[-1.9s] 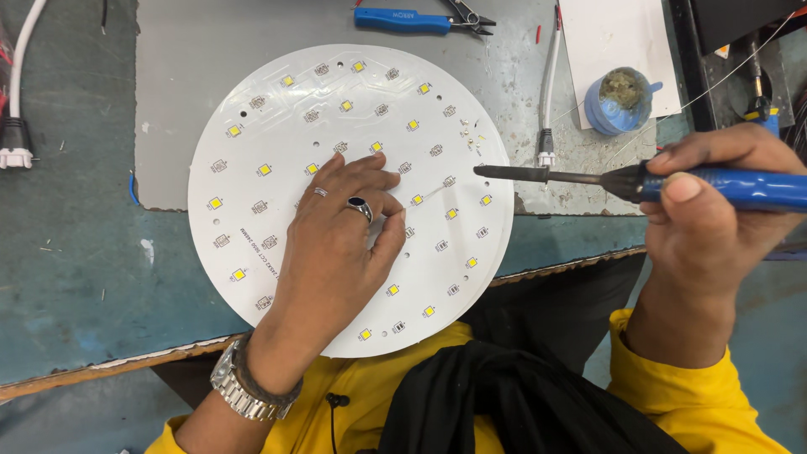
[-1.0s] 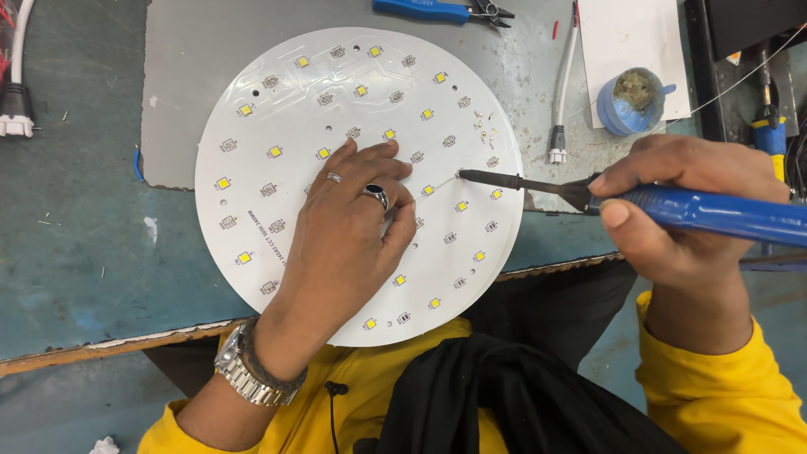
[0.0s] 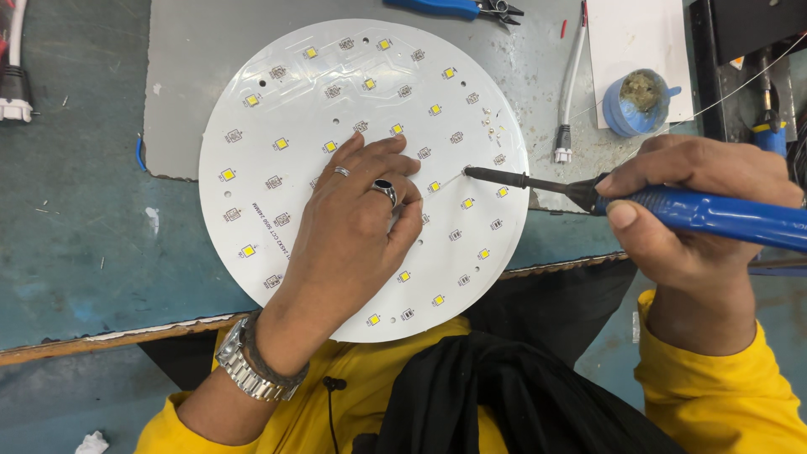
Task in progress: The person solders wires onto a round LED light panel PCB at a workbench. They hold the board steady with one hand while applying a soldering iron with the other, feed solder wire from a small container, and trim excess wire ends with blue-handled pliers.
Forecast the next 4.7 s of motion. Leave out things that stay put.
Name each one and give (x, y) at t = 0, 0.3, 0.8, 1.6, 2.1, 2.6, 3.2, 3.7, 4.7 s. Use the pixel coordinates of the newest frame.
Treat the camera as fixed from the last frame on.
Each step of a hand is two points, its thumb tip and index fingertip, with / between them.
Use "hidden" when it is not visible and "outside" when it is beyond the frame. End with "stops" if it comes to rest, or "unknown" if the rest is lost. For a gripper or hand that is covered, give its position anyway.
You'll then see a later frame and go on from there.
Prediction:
blue soldering iron: (612, 197) (611, 198) (612, 198) (637, 197) (653, 303) (573, 300) (590, 300) (704, 233) (614, 180)
short piece of solder wire: (445, 183) (444, 185) (445, 185) (443, 185) (429, 195) (423, 197) (432, 193) (443, 185) (447, 180)
left hand: (414, 204)/(408, 206) (413, 203)/(408, 205) (414, 203)/(407, 204) (412, 204)/(405, 206) (397, 216)/(394, 213) (391, 216)/(387, 214) (402, 208)/(398, 207) (416, 197)/(411, 197) (418, 183)/(417, 179)
right hand: (611, 193)/(624, 174) (615, 195)/(629, 178) (614, 199)/(632, 183) (639, 199)/(659, 188) (641, 327)/(670, 301) (537, 307)/(557, 305) (552, 308)/(573, 301) (743, 242)/(750, 209) (618, 185)/(635, 165)

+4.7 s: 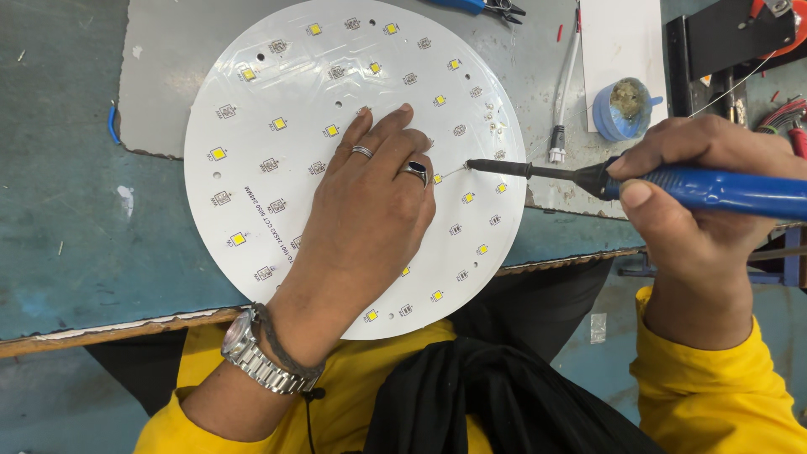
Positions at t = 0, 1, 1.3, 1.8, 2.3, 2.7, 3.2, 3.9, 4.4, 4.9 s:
blue soldering iron: (614, 180) (613, 187) (612, 189) (615, 184) (619, 184) (613, 183) (633, 177) (616, 165) (640, 164) (619, 152)
right hand: (621, 185)/(632, 168) (622, 186)/(636, 167) (622, 188)/(635, 168) (627, 185)/(646, 171) (629, 186)/(644, 168) (622, 183)/(637, 166) (636, 179)/(653, 171) (626, 165)/(633, 151) (647, 166)/(665, 155) (631, 150)/(636, 137)

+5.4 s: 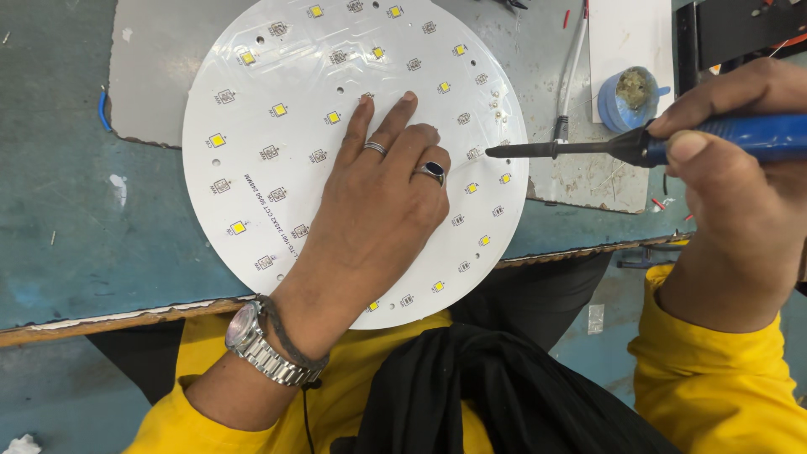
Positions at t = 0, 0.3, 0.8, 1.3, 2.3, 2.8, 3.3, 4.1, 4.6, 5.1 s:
blue soldering iron: (653, 146) (650, 147) (649, 165) (636, 164) (640, 169) (632, 173) (623, 177) (633, 173) (636, 171) (631, 162)
right hand: (681, 139)/(680, 139) (687, 145)/(687, 138) (673, 166)/(673, 155) (647, 169)/(655, 155) (650, 173)/(664, 161) (641, 177)/(658, 162) (628, 181)/(641, 162) (644, 179)/(660, 166) (643, 174)/(657, 159) (642, 163)/(653, 151)

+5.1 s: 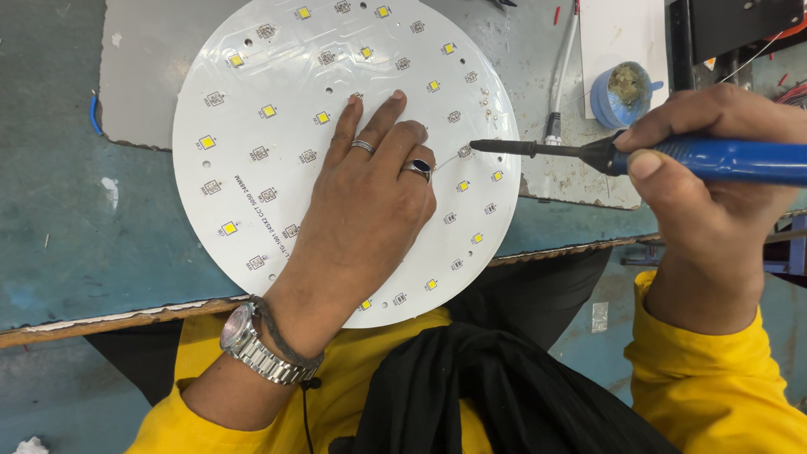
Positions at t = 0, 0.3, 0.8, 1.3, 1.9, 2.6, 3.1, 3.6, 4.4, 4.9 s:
blue soldering iron: (622, 155) (623, 158) (621, 167) (741, 155) outside hidden hidden hidden hidden hidden
blue-handled cutting pliers: outside outside outside outside outside outside outside outside (551, 111) (538, 115)
short piece of solder wire: (448, 161) (448, 161) (448, 161) (445, 164) (391, 179) (417, 175) (430, 172) (438, 168) (445, 163) (446, 162)
left hand: (411, 181)/(412, 171) (411, 183)/(411, 175) (410, 180)/(412, 172) (415, 178)/(411, 170) (367, 197)/(359, 197) (389, 192)/(384, 189) (403, 188)/(398, 183) (414, 186)/(404, 187) (410, 191)/(412, 177) (415, 193)/(419, 170)
right hand: (631, 156)/(644, 144) (630, 156)/(643, 144) (631, 166)/(644, 150) (804, 163)/(767, 153) outside (793, 71)/(793, 47) outside outside (696, 98)/(592, 97) (685, 99)/(580, 100)

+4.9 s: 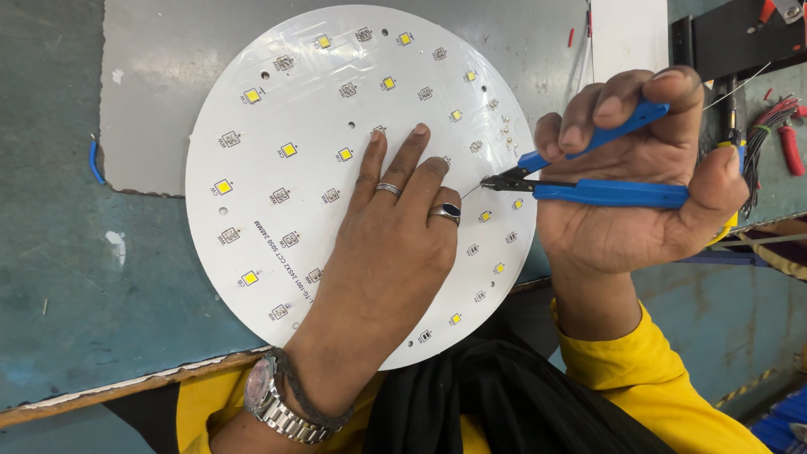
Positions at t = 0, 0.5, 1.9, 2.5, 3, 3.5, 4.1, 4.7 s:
blue-handled cutting pliers: (586, 165) (585, 169) hidden outside stops
small blue flux cup: (635, 130) (635, 130) (635, 130) (635, 130) (635, 130) (635, 130) (600, 209) (582, 243)
short piece of solder wire: (469, 193) (469, 193) (452, 199) (460, 225) (447, 235) (452, 238) (580, 238) (538, 232)
left hand: (438, 225)/(441, 200) (436, 225)/(437, 200) (417, 219)/(404, 214) (433, 250)/(420, 241) (421, 258)/(410, 250) (425, 264)/(415, 259) (538, 272)/(536, 264) (521, 262)/(514, 262)

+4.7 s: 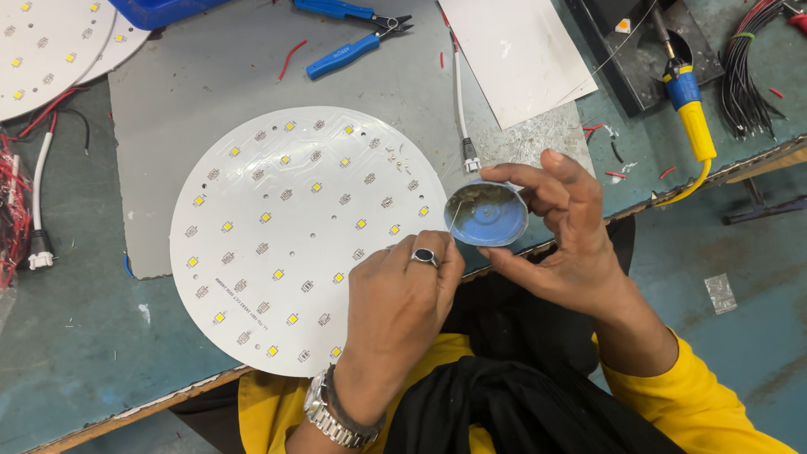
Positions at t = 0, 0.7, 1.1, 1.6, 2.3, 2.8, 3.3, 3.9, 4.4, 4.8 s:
blue soldering iron: hidden hidden hidden hidden hidden outside outside (770, 121) (725, 133) (659, 154)
small blue flux cup: (485, 214) (495, 205) (506, 184) (500, 191) (517, 84) stops
short piece of solder wire: (455, 217) (438, 237) (430, 247) (421, 246) (288, 295) (276, 316) (275, 314) (298, 308) (300, 306) (298, 302)
left hand: (451, 248)/(438, 249) (423, 265)/(415, 261) (412, 270)/(405, 267) (398, 271)/(397, 271) (268, 328)/(265, 325) (271, 324)/(265, 321) (269, 321)/(262, 311) (281, 335)/(276, 346) (281, 333)/(280, 344) (279, 329)/(271, 337)
right hand: (487, 249)/(548, 156) (495, 242)/(558, 141) (504, 224)/(566, 115) (506, 227)/(567, 106) (762, 19)/(773, 3) outside outside outside/(771, 124) (767, 106)/(748, 122) (683, 128)/(692, 135)

